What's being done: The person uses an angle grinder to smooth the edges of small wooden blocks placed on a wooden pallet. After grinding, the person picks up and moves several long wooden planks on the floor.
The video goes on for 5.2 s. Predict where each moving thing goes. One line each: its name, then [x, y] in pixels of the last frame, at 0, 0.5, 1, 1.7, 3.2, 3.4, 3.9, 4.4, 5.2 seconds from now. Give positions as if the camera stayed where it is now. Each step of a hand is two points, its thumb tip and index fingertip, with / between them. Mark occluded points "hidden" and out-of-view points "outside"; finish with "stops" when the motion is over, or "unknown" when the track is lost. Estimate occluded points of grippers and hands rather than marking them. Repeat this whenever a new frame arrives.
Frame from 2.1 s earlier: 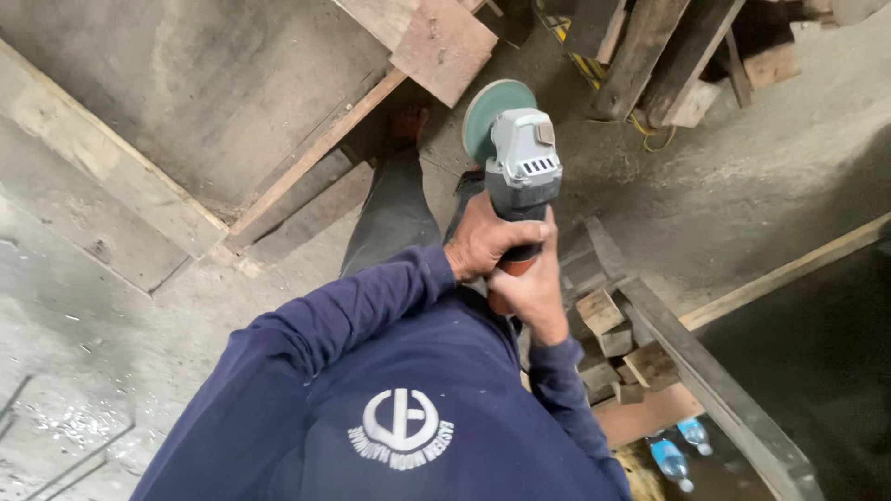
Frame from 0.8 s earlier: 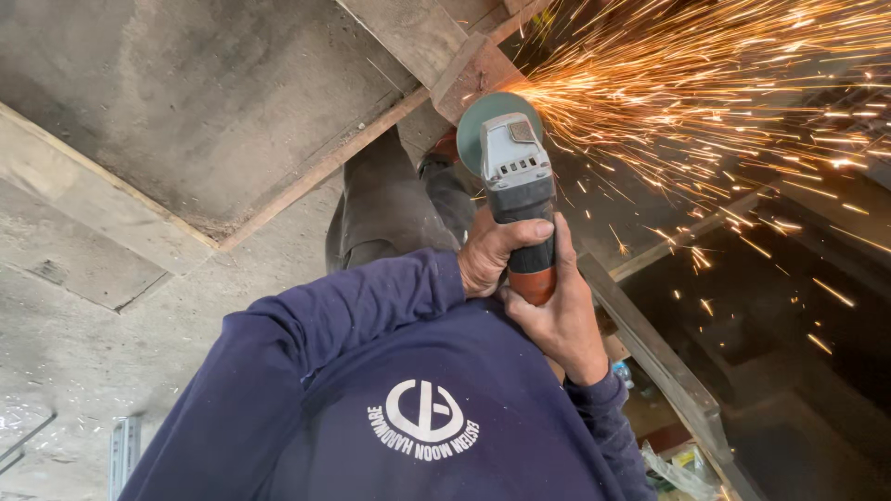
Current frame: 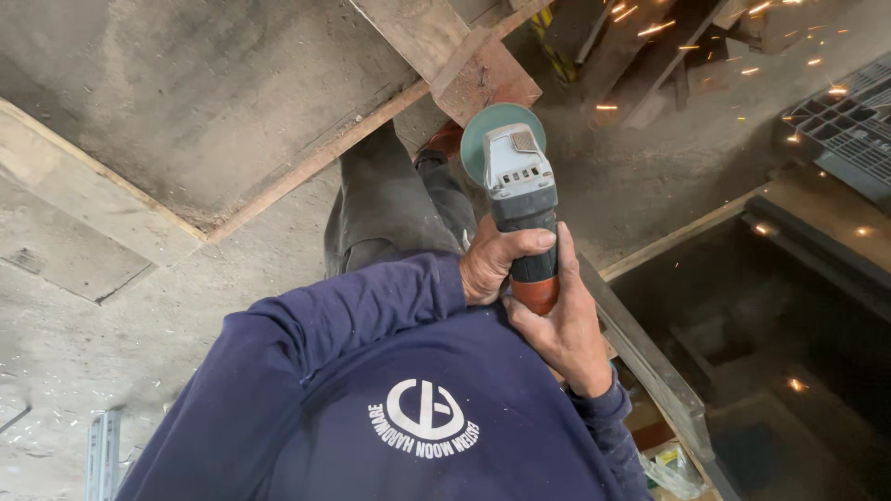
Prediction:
angle grinder with green disc: [521, 202] [521, 196] [517, 199] [516, 203] [519, 194] [517, 173] stops
left hand: [545, 232]/[550, 217] [548, 231]/[552, 213] [545, 231]/[548, 207] [543, 231]/[547, 209] [545, 227]/[551, 212] [546, 207]/[552, 197] [552, 196]/[556, 181] [548, 197]/[551, 176] [547, 201]/[552, 189]
right hand: [513, 302]/[569, 222] [514, 303]/[567, 219] [516, 304]/[564, 218] [513, 306]/[562, 218] [511, 299]/[563, 213] [511, 284]/[562, 198] [519, 272]/[567, 184] stops

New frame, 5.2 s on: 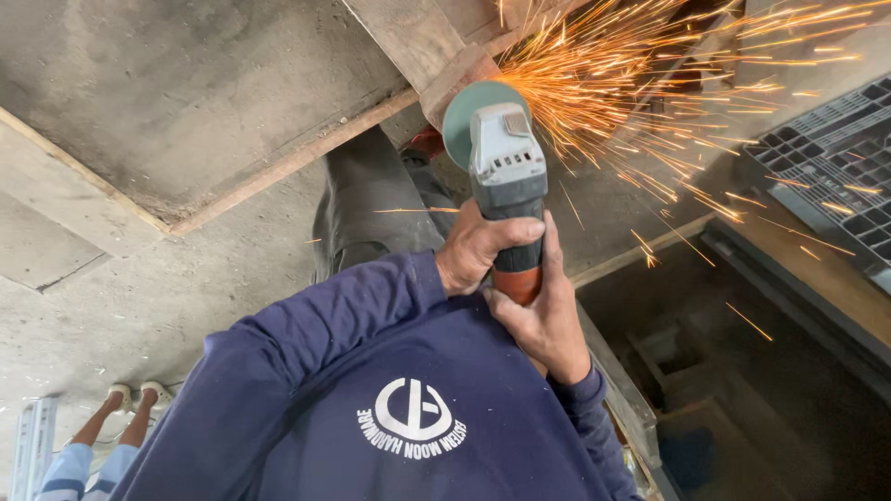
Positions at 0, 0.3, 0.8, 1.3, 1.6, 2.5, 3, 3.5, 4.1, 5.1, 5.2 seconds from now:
angle grinder with green disc: [507, 189] [508, 190] [504, 200] [503, 204] [501, 203] [503, 193] [498, 200] [494, 204] [498, 197] [516, 191] [529, 179]
left hand: [532, 227]/[537, 213] [534, 226]/[538, 208] [528, 235]/[532, 219] [526, 235]/[532, 213] [525, 236]/[531, 212] [529, 229]/[535, 203] [527, 231]/[532, 204] [522, 238]/[525, 216] [525, 231]/[532, 207] [539, 229]/[548, 211] [546, 218]/[558, 200]
right hand: [496, 295]/[551, 213] [495, 297]/[552, 214] [492, 303]/[550, 223] [489, 304]/[547, 219] [492, 302]/[547, 219] [491, 298]/[547, 212] [490, 301]/[542, 211] [485, 309]/[538, 223] [485, 304]/[540, 215] [500, 294]/[560, 210] [508, 286]/[572, 204]

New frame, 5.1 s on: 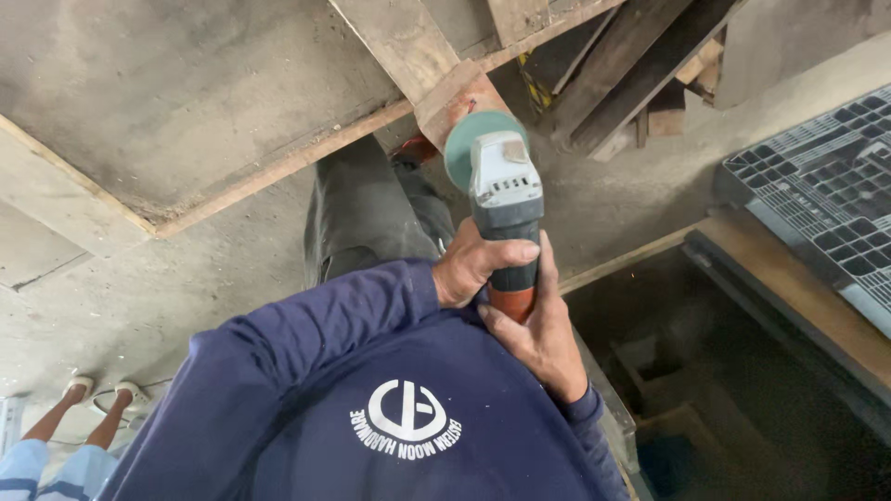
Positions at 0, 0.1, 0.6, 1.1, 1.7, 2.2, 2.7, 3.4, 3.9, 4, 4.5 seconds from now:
angle grinder with green disc: [505, 212] [519, 200] [515, 193] [517, 180] [536, 180] [531, 257] [539, 263] [473, 71] outside outside outside
wooden plank with reddish end block: [393, 33] [393, 33] [393, 33] [393, 33] [393, 33] [393, 33] [393, 33] outside outside outside outside
left hand: [527, 249]/[535, 231] [534, 238]/[546, 221] [533, 234]/[549, 205] [533, 226]/[550, 194] [548, 224]/[563, 197] [544, 306]/[550, 287] [521, 386]/[504, 281] [443, 273]/[414, 206] [498, 208]/[461, 94] [524, 175]/[489, 68] [583, 28]/[586, 23]
right hand: [488, 310]/[547, 230] [496, 302]/[559, 225] [502, 291]/[563, 213] [503, 277]/[564, 203] [514, 277]/[580, 204] [491, 332]/[549, 274] [502, 322]/[531, 262] [447, 180]/[471, 90] [478, 51]/outside [509, 29]/outside [558, 80]/outside

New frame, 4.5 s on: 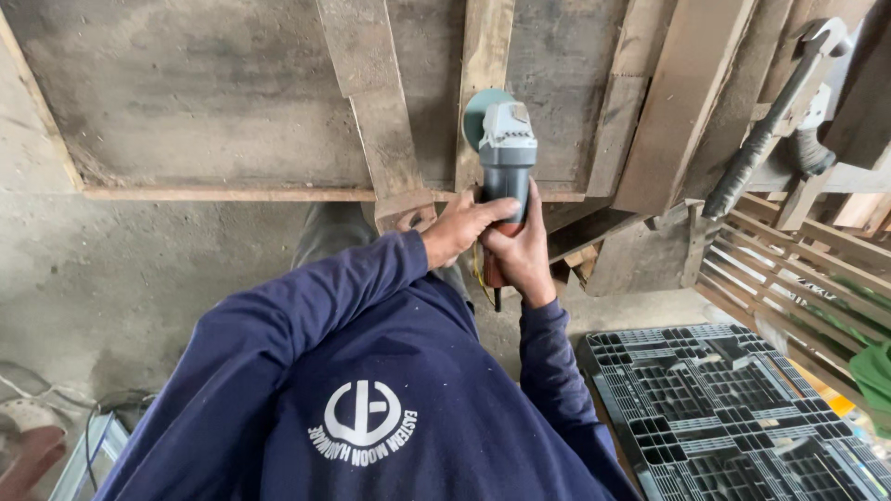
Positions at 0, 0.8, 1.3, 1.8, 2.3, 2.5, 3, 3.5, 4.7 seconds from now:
angle grinder with green disc: [505, 174] [469, 134] [406, 142] [348, 152] [301, 118] [308, 121] [524, 89] [523, 102] [253, 290]
wooden plank with reddish end block: [368, 63] [368, 63] [368, 63] [368, 63] [368, 63] [368, 63] [368, 63] outside [56, 338]
left hand: [511, 206]/[514, 203] [511, 172]/[505, 161] [483, 171]/[487, 170] [472, 196]/[467, 180] [444, 160]/[442, 150] [450, 163]/[448, 153] [456, 155]/[414, 108] [409, 24]/outside [17, 352]/[13, 362]
right hand: [486, 228]/[523, 175] [472, 212]/[505, 142] [469, 228]/[479, 149] [452, 250]/[470, 158] [425, 221]/[442, 128] [427, 222]/[442, 129] [527, 152]/[582, 100] [530, 133]/[565, 98] [194, 301]/[205, 293]

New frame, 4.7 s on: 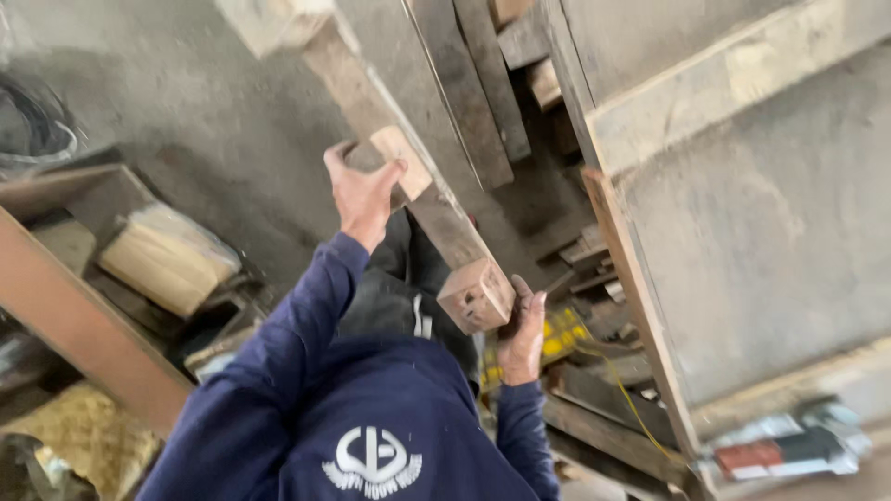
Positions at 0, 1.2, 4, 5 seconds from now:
wooden plank with reddish end block: [397, 160] outside outside outside
grey wooden plank with pale blocks: [452, 90] [452, 90] [452, 90] [453, 40]
dark wooden plank with brown blocks: [494, 77] [494, 77] outside [478, 23]
left hand: [402, 153]/[355, 134] outside outside outside
right hand: [548, 293]/[515, 272] [413, 56]/[408, 64] outside outside

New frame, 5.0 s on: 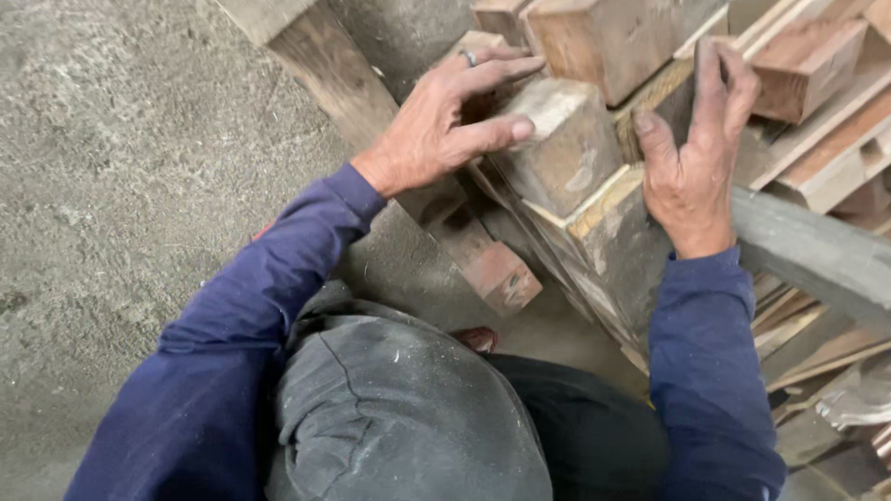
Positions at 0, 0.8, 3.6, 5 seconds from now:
left hand: [518, 134]/[529, 60] [561, 221]/[668, 211] unknown
right hand: [637, 124]/[699, 50] [616, 342]/[680, 312] [672, 336]/[716, 332] [556, 316]/[579, 302]

